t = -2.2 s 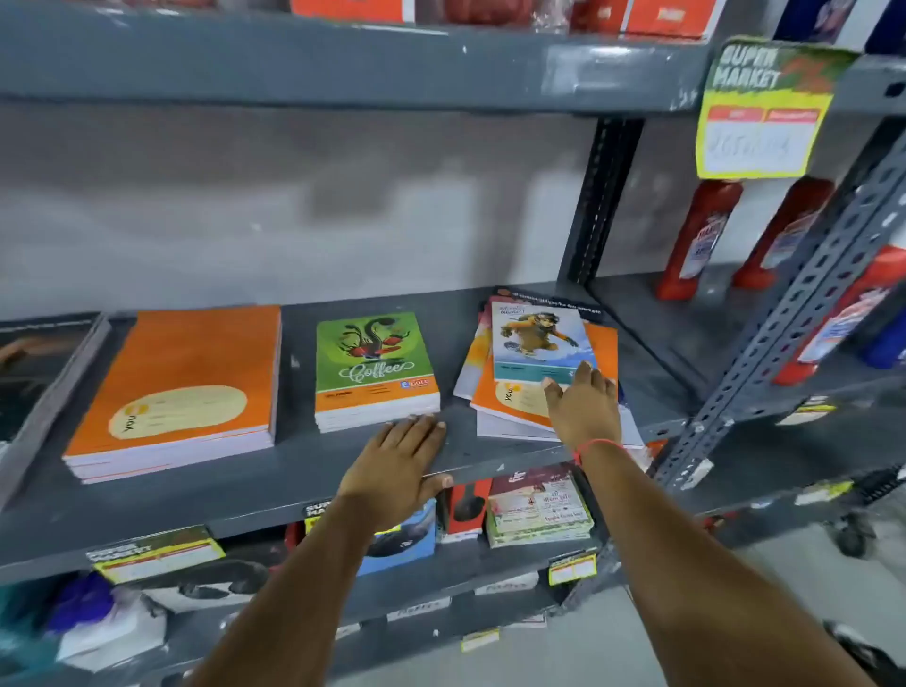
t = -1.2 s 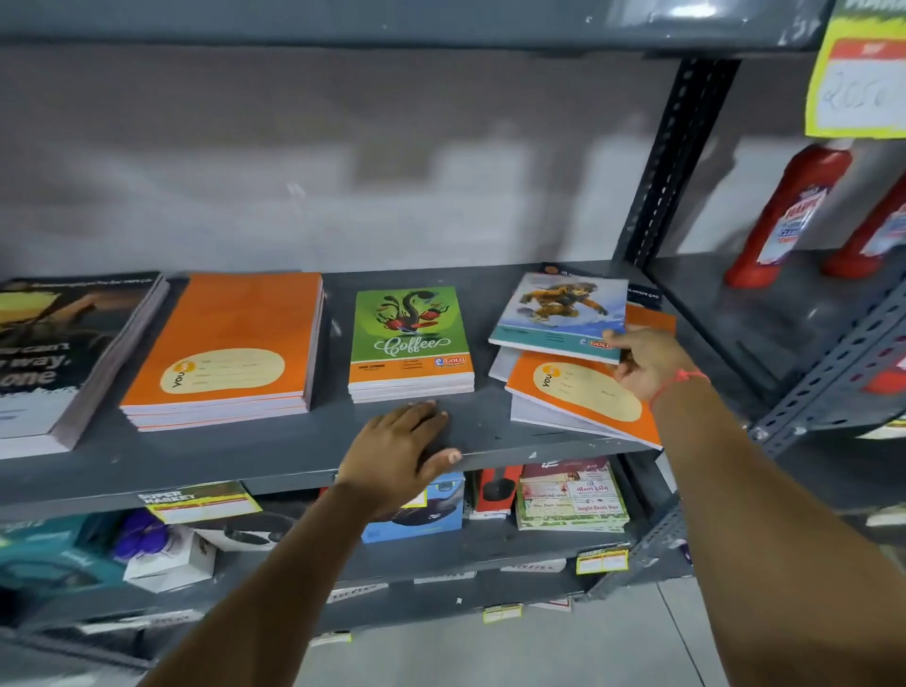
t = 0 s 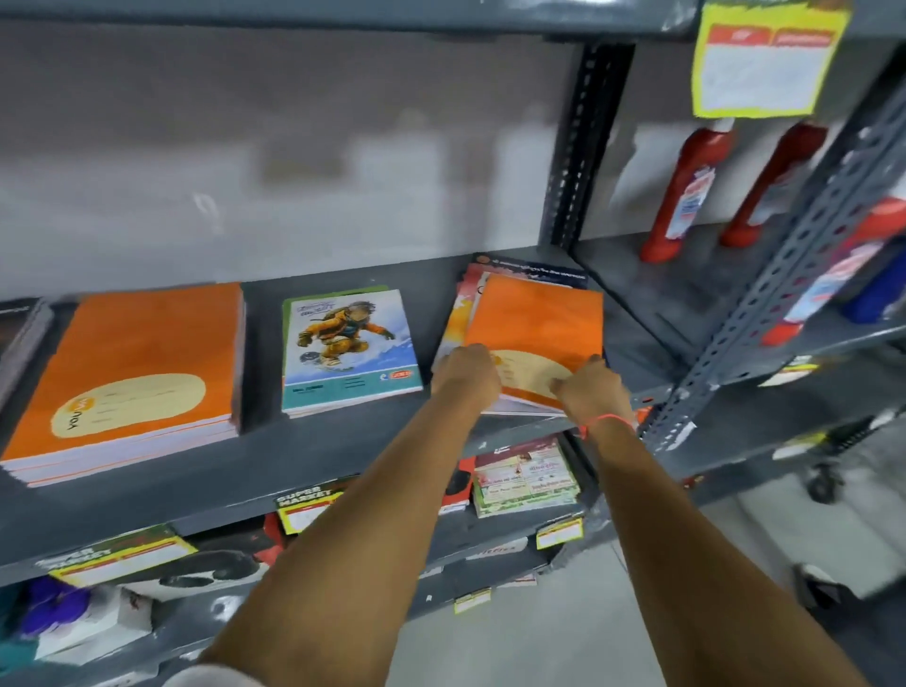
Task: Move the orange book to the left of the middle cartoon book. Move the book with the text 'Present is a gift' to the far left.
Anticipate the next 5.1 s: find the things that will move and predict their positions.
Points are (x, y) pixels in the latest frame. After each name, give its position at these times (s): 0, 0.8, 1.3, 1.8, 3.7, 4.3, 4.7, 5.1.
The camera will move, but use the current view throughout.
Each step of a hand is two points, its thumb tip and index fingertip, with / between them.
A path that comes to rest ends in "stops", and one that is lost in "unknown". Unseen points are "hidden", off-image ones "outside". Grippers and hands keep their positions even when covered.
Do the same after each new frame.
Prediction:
orange notebook: (535, 337) (351, 301) (125, 366) stops
'Present is a gift' notebook: (460, 312) (460, 312) (460, 312) (460, 312) outside outside outside outside
'Present is a gift' notebook: (483, 404) (483, 404) (483, 404) (483, 404) (483, 404) (483, 404) (483, 404) (532, 339)
left hand: (481, 365)/(475, 361) (283, 341)/(292, 324) (26, 423)/(46, 423) (296, 321)/(296, 318) outside outside (119, 328)/(138, 318) (493, 359)/(481, 361)
right hand: (564, 381)/(591, 368) (419, 341)/(428, 329) (185, 403)/(214, 383) (411, 306)/(414, 310) outside outside (279, 303)/(296, 295) (584, 368)/(590, 368)

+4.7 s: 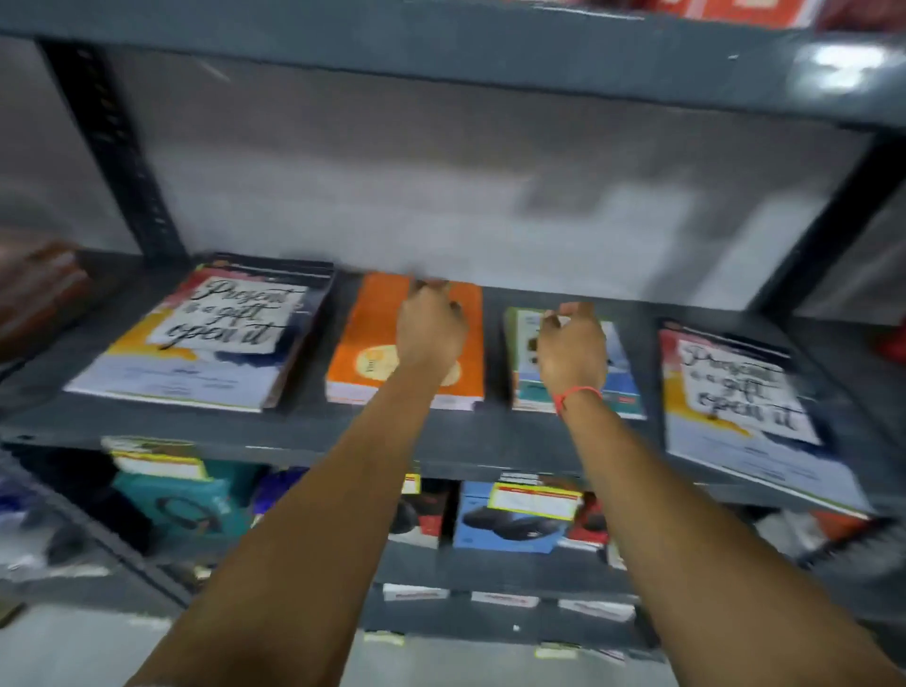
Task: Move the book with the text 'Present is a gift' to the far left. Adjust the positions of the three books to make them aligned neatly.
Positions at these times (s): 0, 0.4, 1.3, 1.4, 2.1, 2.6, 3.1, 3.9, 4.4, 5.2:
'Present is a gift' notebook: (747, 408) (787, 408) (792, 385) (762, 364) (221, 307) (198, 329) (189, 334) (203, 328) (204, 324) (216, 316)
left hand: (446, 302)/(448, 297) (727, 413)/(705, 411) (689, 391)/(708, 387) (655, 378)/(674, 370) (129, 337)/(133, 320) (91, 361)/(98, 342) (88, 362)/(99, 345) (90, 390)/(98, 361) (91, 388)/(94, 361) (95, 372)/(95, 356)
right hand: (558, 312)/(565, 308) (824, 451)/(823, 454) (844, 445)/(853, 447) (813, 417)/(819, 417) (296, 342)/(317, 342) (262, 379)/(284, 372) (226, 386)/(277, 353) (243, 406)/(281, 358) (235, 406)/(270, 357) (253, 386)/(284, 363)

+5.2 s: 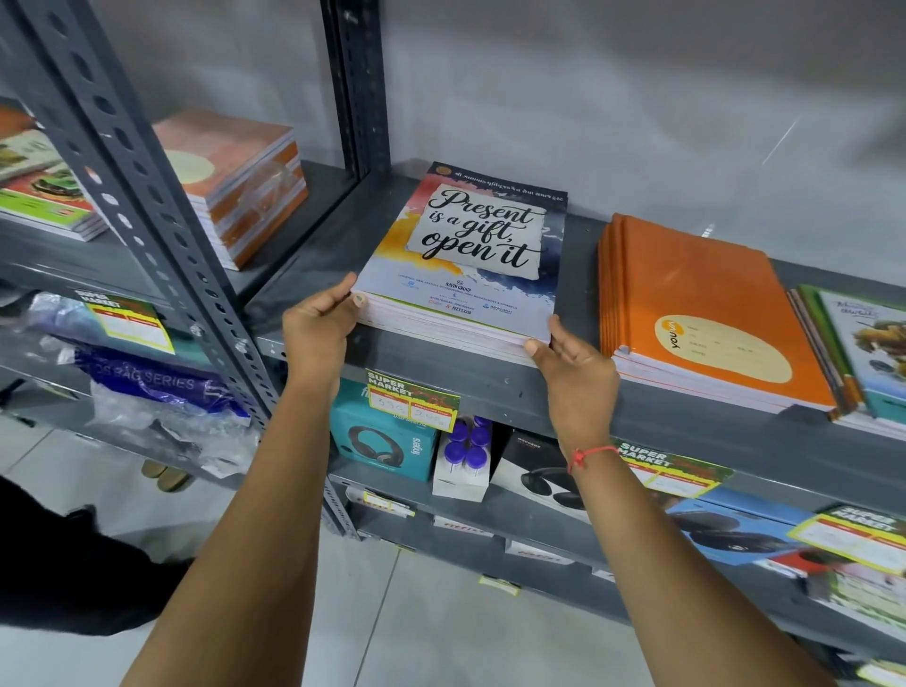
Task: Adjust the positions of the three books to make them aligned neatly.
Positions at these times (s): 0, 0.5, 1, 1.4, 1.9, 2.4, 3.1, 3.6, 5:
cartoon snowboarder notebook: (875, 351) (875, 351) (875, 351) (875, 351) (875, 351) (875, 351) (875, 351) (875, 351) (898, 361)
orange notebook: (715, 307) (715, 307) (715, 307) (715, 307) (714, 307) (716, 301) (727, 299) (735, 300) (735, 300)
left hand: (361, 298)/(351, 279) (358, 294)/(350, 278) (357, 293)/(350, 280) (626, 354)/(602, 319) (639, 348)/(612, 319) (637, 349)/(615, 322) (641, 344)/(617, 325) outside/(874, 369) (867, 411)/(839, 381)
right hand: (529, 342)/(554, 318) (534, 340)/(556, 318) (546, 343)/(559, 319) (850, 400)/(866, 380) (786, 395)/(816, 363) (790, 395)/(805, 365) (799, 387)/(807, 365) outside outside

